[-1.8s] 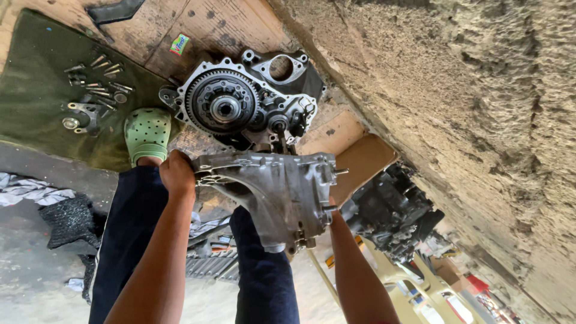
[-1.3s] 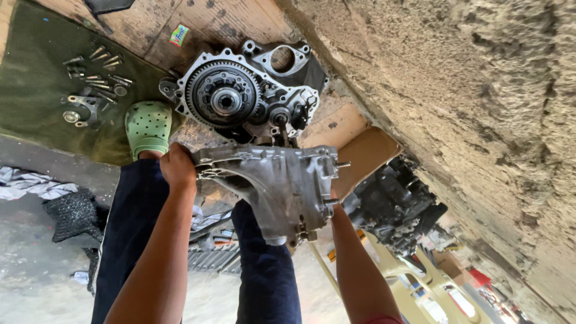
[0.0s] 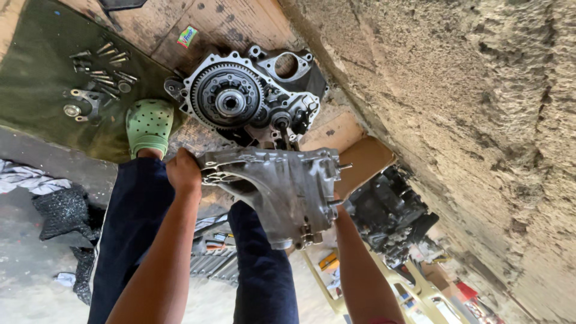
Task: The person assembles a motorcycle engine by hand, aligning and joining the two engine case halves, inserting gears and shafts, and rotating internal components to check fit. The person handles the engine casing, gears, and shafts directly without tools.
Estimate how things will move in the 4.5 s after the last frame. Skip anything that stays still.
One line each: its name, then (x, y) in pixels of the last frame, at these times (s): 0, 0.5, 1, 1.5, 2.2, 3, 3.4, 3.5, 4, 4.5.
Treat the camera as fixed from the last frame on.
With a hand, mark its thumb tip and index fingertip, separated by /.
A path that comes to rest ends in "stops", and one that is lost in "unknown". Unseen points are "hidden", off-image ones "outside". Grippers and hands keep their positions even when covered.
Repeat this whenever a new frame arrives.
silver engine case half with gear shafts: (280, 190) (284, 184) (285, 184) (287, 174) (285, 154) (277, 140) (271, 136) (272, 136) (272, 127) (269, 123)
left hand: (180, 144)/(193, 156) (182, 147)/(192, 156) (182, 150)/(194, 158) (187, 147)/(199, 157) (191, 111)/(200, 124) (200, 73)/(194, 99) (205, 64)/(193, 84) (206, 66)/(190, 84) (207, 48)/(193, 70) (275, 167)/(268, 134)
right hand: (316, 181)/(307, 172) (329, 181)/(320, 172) (331, 180)/(322, 172) (337, 164)/(329, 157) (370, 131)/(368, 125) (372, 133)/(371, 128) (362, 135)/(365, 125) (343, 137)/(344, 126) (309, 144)/(301, 143) (308, 140)/(302, 140)

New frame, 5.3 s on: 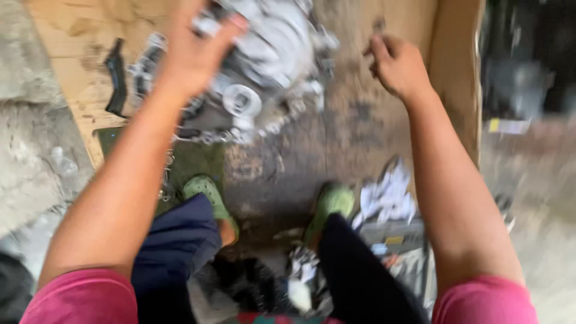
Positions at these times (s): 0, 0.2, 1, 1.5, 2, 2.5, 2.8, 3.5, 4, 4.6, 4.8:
silver engine case half with gear shafts: (248, 67) (254, 66) (203, 35) (183, 22) (178, 27) (233, 61) (222, 77) (226, 81) (232, 59) stops
left hand: (243, 22)/outside (219, 11)/outside outside outside outside outside (176, 51)/(157, 19) (219, 90)/(165, 4) (217, 80)/outside (216, 75)/outside (217, 76)/outside
right hand: (366, 39)/(364, 53) (387, 91)/(387, 89) (349, 110)/(347, 109) (300, 105)/(305, 99) (299, 103)/(301, 96) (324, 115)/(330, 108) (322, 117)/(328, 99) (340, 107)/(335, 105) (297, 84)/(262, 90) (295, 88)/(256, 78) (298, 87)/(266, 77)

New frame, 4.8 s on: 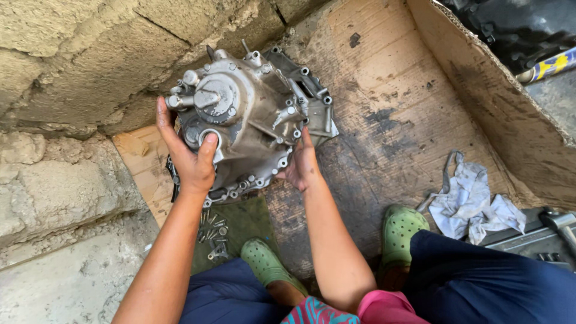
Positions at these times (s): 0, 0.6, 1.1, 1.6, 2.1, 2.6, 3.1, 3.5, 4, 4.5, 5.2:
silver engine case half with gear shafts: (237, 125) (236, 125) (237, 124) (239, 124) (239, 123) (238, 123) (241, 128) (258, 128) (270, 130) (265, 123) (361, 160)
left hand: (214, 136)/(162, 101) (211, 135)/(160, 100) (209, 134)/(161, 100) (210, 133)/(161, 98) (211, 131)/(162, 98) (214, 130)/(165, 97) (161, 142)/(162, 147) (185, 155)/(211, 168) (201, 155)/(220, 177) (196, 148)/(215, 172) (214, 160)/(229, 179)
right hand: (306, 126)/(283, 132) (305, 115)/(273, 120) (307, 114)/(278, 122) (305, 121)/(275, 134) (306, 126)/(274, 133) (305, 123)/(285, 141) (295, 55)/(286, 74) (271, 52)/(274, 75) (287, 54)/(286, 75) (277, 61)/(276, 80) (460, 105)/(434, 115)

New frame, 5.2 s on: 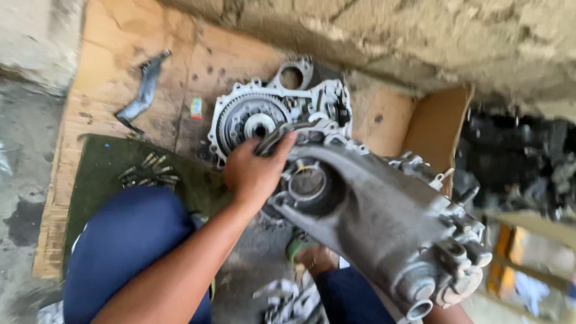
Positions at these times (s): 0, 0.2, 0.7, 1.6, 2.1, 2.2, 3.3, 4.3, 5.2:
silver engine case half with gear shafts: (373, 216) (388, 250) (333, 270) (295, 249) (281, 252) (282, 252) (291, 253) (282, 261) (276, 262)
left hand: (291, 140)/(270, 158) (332, 143)/(305, 153) (307, 181)/(283, 183) (262, 183)/(243, 191) (233, 174)/(226, 190) (231, 175)/(223, 190) (213, 177)/(223, 183) (189, 233)/(196, 229) (209, 221)/(208, 233)
right hand: (412, 211)/(392, 204) (399, 242)/(380, 233) (359, 251)/(344, 240) (343, 238)/(333, 228) (333, 247)/(324, 237) (335, 243)/(329, 233) (342, 223)/(331, 218) (337, 215)/(330, 223) (350, 241)/(337, 236)

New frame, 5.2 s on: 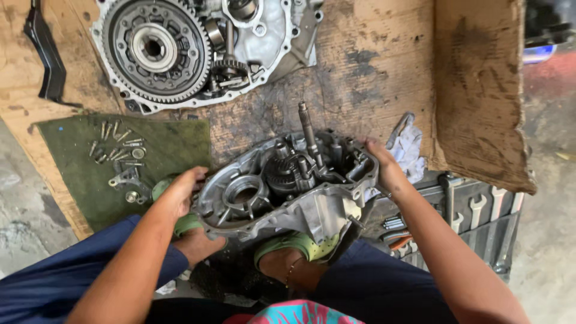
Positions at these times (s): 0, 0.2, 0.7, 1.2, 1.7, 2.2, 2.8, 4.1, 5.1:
silver engine case half with gear shafts: (288, 191) (287, 189) (301, 177) (305, 190) (310, 159) (292, 146) (283, 148) (299, 159) (293, 157)
small round steel bearing: (214, 34) (214, 34) (214, 34) (214, 34) (214, 34) (214, 34) (214, 34) outside outside
left hand: (206, 169)/(214, 180) (225, 160)/(229, 174) (243, 153)/(239, 167) (244, 163)/(234, 174) (239, 138)/(222, 140) (221, 124)/(205, 120) (199, 131)/(175, 109) (252, 17)/outside (244, 15)/(244, 1)
right hand: (373, 143)/(358, 142) (365, 153)/(366, 150) (355, 146)/(368, 144) (372, 159)/(397, 166) (409, 143)/(428, 144) (375, 131)/(393, 135) (365, 133)/(383, 141) (380, 139)/(391, 137) (376, 140)/(391, 143)

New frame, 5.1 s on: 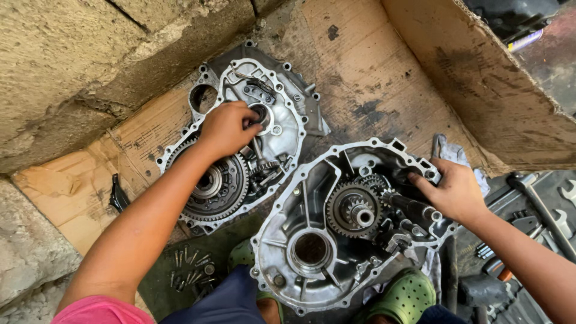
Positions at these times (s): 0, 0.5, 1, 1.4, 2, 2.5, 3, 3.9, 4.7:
left hand: (258, 129)/(255, 120) (258, 133)/(253, 128) (246, 129)/(240, 123) (257, 133)/(253, 127) (256, 135)/(250, 131) (259, 131)/(253, 102) (254, 133)/(254, 104) (256, 135)/(259, 107) (251, 128)/(253, 111)

